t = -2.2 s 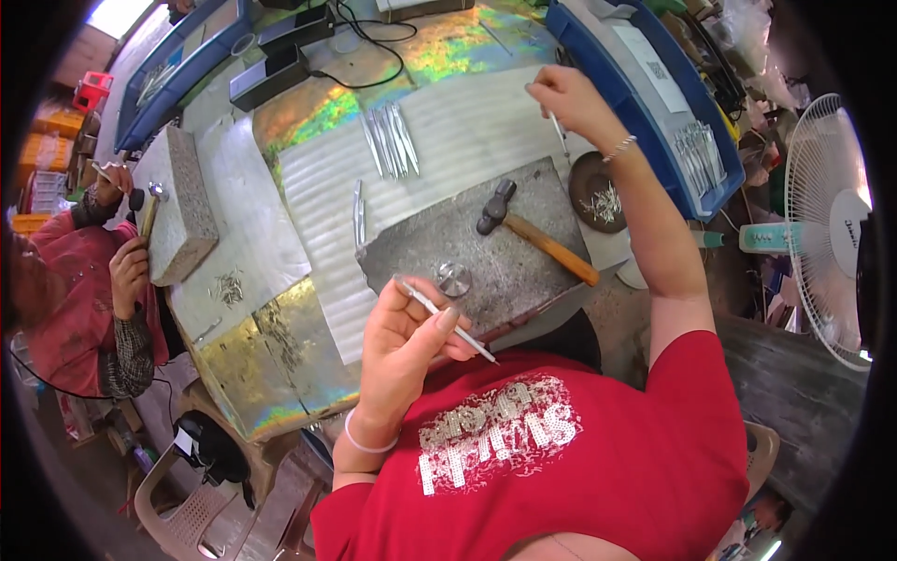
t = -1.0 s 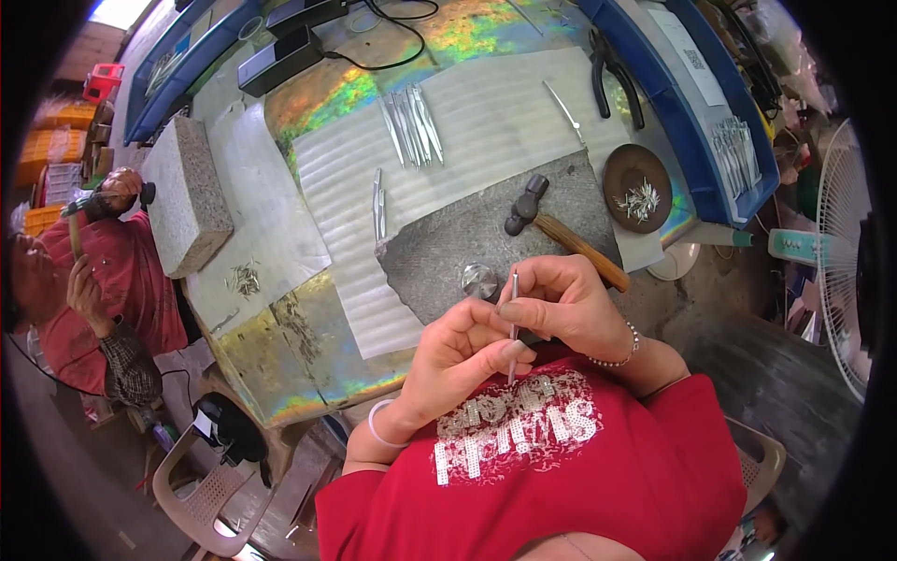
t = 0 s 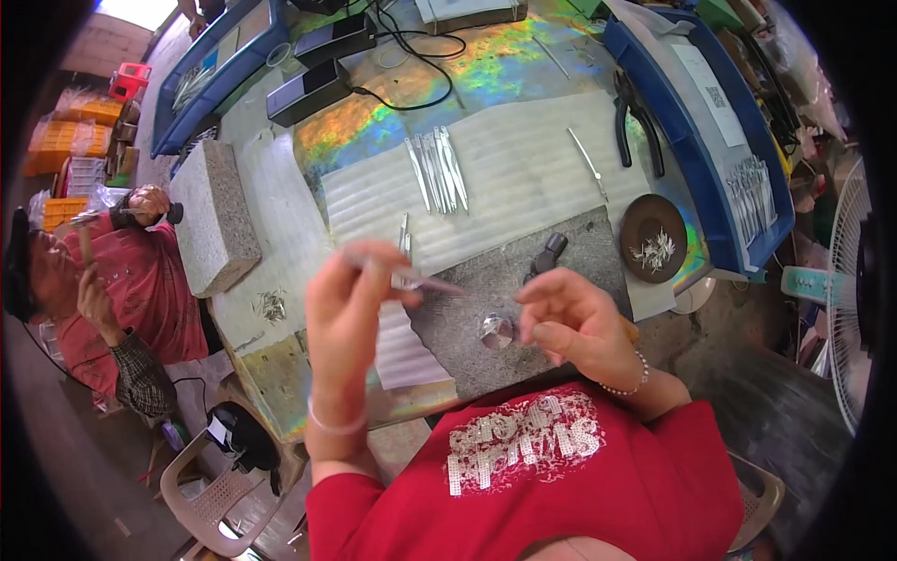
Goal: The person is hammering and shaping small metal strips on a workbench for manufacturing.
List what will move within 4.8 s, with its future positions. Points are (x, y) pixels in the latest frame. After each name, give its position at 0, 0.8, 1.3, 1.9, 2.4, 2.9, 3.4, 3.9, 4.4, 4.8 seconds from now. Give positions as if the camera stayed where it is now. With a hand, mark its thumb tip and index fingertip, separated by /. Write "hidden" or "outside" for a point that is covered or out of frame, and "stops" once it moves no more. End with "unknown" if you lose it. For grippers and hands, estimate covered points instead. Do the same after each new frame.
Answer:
ball-peen hammer with wooden handle: (549, 261) (566, 283) (642, 278) (650, 220) (653, 210) (685, 217) (693, 216) (621, 290) (559, 338) (535, 363)
slim silver metal strip: (408, 248) (398, 250) (327, 239) (409, 356) (394, 348) (393, 347) (409, 353) (454, 342) (472, 343) (466, 348)
left hand: (386, 255)/(401, 248) (410, 249)/(390, 239) (357, 257)/(344, 258) (438, 334)/(438, 327) (427, 338)/(429, 331) (414, 347)/(414, 331) (434, 355)/(433, 338) (480, 356)/(489, 343) (470, 351)/(492, 345) (471, 352)/(489, 345)
right hand: (531, 334)/(520, 301) (576, 303)/(582, 270) (633, 295)/(639, 278) (649, 242)/(661, 238) (654, 230)/(662, 227) (668, 232)/(668, 235) (672, 229)/(676, 222) (590, 321)/(593, 316) (523, 366)/(524, 355) (513, 373)/(527, 352)

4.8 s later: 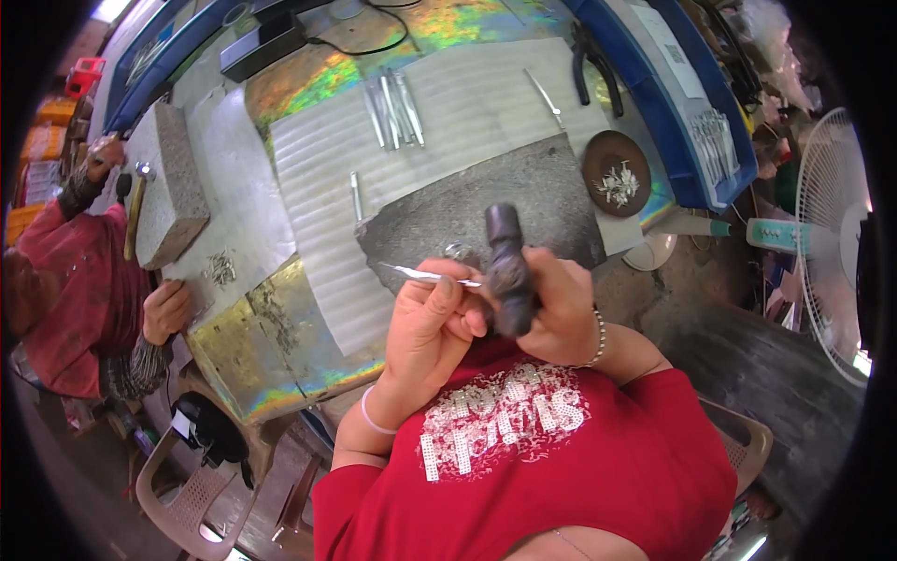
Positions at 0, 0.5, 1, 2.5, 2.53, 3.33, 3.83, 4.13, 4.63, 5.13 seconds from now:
ball-peen hammer with wooden handle: (512, 278) (524, 230) (486, 234) (528, 231) (528, 231) (467, 338) (554, 303) (563, 313) (490, 221) (527, 194)
slim silver metal strip: (432, 276) (384, 279) (377, 272) (430, 294) (441, 299) (465, 288) (479, 281) (472, 280) (451, 270) (389, 250)
left hand: (437, 278)/(456, 271) (385, 281)/(401, 276) (422, 275)/(424, 269) (452, 276)/(457, 266) (453, 278)/(461, 266) (477, 294)/(475, 275) (460, 277)/(470, 269) (456, 277)/(470, 269) (454, 272)/(461, 263) (429, 264)/(441, 265)
right hand: (486, 297)/(500, 270) (509, 270)/(512, 227) (488, 272)/(486, 229) (518, 262)/(517, 227) (518, 261)/(517, 226) (481, 327)/(477, 313) (587, 348)/(573, 297) (594, 344)/(585, 297) (490, 273)/(486, 225) (550, 227)/(549, 191)

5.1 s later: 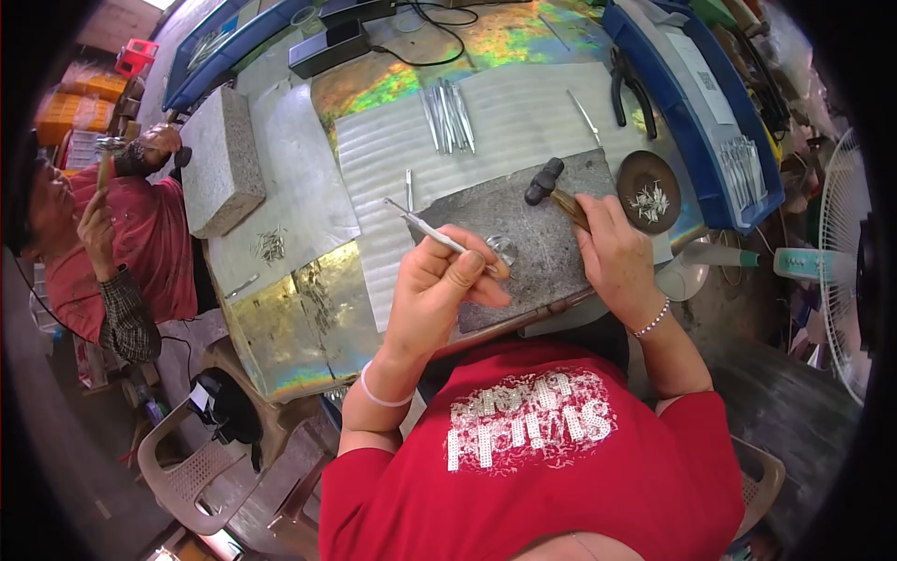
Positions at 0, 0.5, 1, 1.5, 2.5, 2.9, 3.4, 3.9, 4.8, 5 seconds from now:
slim silver metal strip: (437, 236) (489, 265) (527, 317) (566, 346) (547, 361) (550, 355) (544, 359) (528, 353) (461, 300) (456, 296)
left hand: (473, 251)/(482, 255) (516, 305)/(522, 313) (515, 327)/(544, 344) (543, 366)/(541, 370) (528, 365)/(539, 356) (531, 362)/(526, 364) (532, 360)/(527, 361) (527, 352)/(522, 348) (456, 305)/(473, 261) (449, 299)/(471, 266)
right hand: (583, 234)/(583, 199) (555, 259)/(549, 232) (527, 290)/(515, 312) (534, 373)/(540, 355) (515, 380)/(509, 356) (510, 377)/(514, 356) (504, 374)/(512, 349) (492, 358)/(501, 335) (521, 294)/(522, 285) (516, 293)/(520, 290)

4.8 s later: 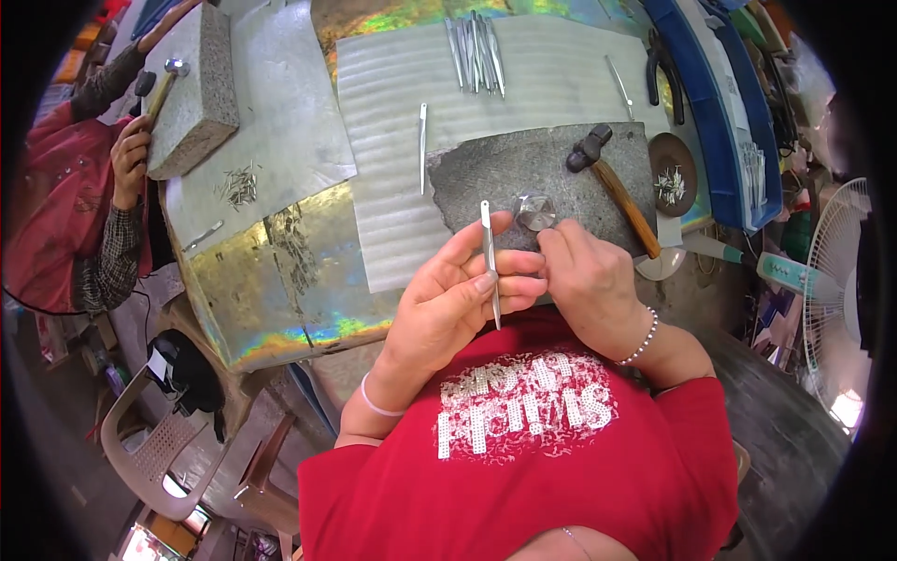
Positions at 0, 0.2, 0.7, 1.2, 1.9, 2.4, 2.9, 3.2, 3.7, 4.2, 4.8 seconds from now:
ball-peen hammer with wooden handle: (610, 180) (610, 180) (610, 180) (610, 180) (610, 180) (610, 180) (610, 180) (610, 180) (610, 180) (604, 178) (652, 200)
slim silver metal strip: (491, 264) (485, 258) (464, 232) (414, 229) (464, 219) (494, 214) (491, 218) (482, 224) (470, 211) (476, 218) (479, 221)
tiny metal pin: hidden hidden hidden hidden hidden (555, 258) (557, 263) (556, 260) (536, 245) hidden hidden
left hand: (488, 270)/(505, 218) (479, 261)/(503, 224) (485, 238)/(488, 223) (420, 236)/(434, 219) (481, 238)/(490, 221) (508, 234)/(512, 213) (510, 241)/(512, 222) (515, 247)/(516, 230) (498, 227)/(501, 221) (512, 220)/(519, 216) (518, 220)/(518, 215)
right hand: (549, 261)/(552, 252) (543, 260)/(548, 257) (560, 254)/(567, 251) (536, 268)/(541, 263) (568, 267)/(572, 257) (569, 266)/(572, 248) (567, 273)/(581, 247) (565, 271)/(576, 247) (605, 222)/(614, 201) (618, 211)/(622, 169) (650, 235)/(643, 182)

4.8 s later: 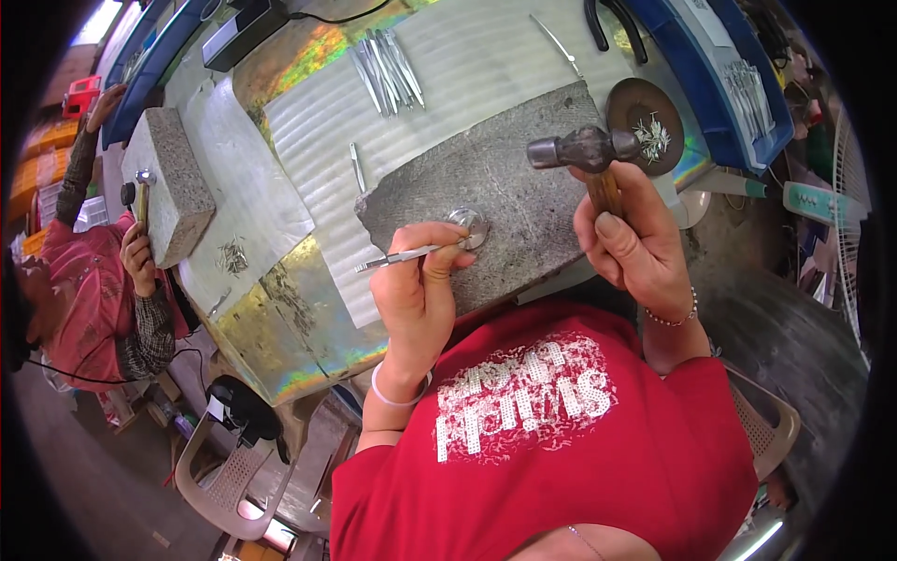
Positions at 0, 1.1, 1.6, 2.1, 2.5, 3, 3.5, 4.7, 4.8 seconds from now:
ball-peen hammer with wooden handle: (597, 180) (581, 207) (585, 220) (484, 327) (498, 256) (536, 267) (452, 306) (561, 310) (562, 322)
slim silver metal strip: (409, 255) (412, 250) (469, 281) (477, 264) (506, 258) (492, 260) hidden hidden hidden
left hand: (449, 243)/(451, 236) (444, 237)/(453, 238) (456, 261)/(472, 235) (491, 274)/(482, 242) (479, 257)/(480, 245) (466, 256)/(475, 244) (500, 291)/(481, 261) (466, 252)/(476, 241) (470, 253)/(479, 244)
right hand: (603, 223)/(586, 158) (582, 251)/(568, 172) (562, 267)/(548, 219) (489, 319)/(477, 296) (513, 290)/(491, 245) (552, 316)/(524, 255) (494, 302)/(474, 292) (602, 333)/(576, 285) (603, 339)/(572, 295)

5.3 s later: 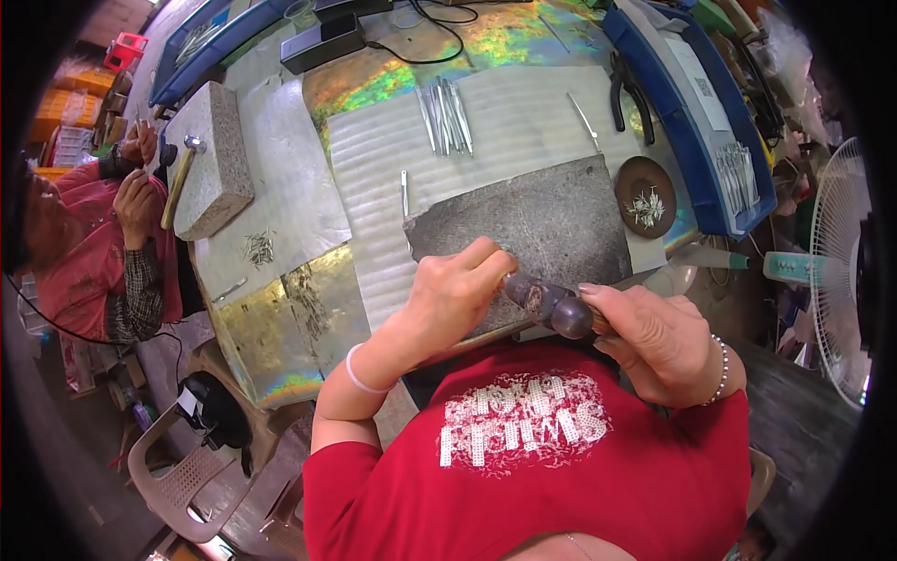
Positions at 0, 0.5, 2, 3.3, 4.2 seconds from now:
ball-peen hammer with wooden handle: (572, 311) (738, 455) (577, 223) stops
slim silver metal strip: hidden (514, 284) (491, 245) (530, 275) (542, 312)
silver metal strip with pointed tip: (583, 119) (583, 119) (583, 119) (547, 297) (551, 310)
left hand: (500, 278)/(507, 271) (502, 281)/(510, 272) (521, 278)/(517, 245) (530, 295)/(532, 271) (544, 285)/(548, 284)
right hand: (602, 344)/(590, 288) (673, 410)/(656, 362) (611, 208)/(608, 174) (560, 280)/(554, 273) (559, 262)/(567, 269)

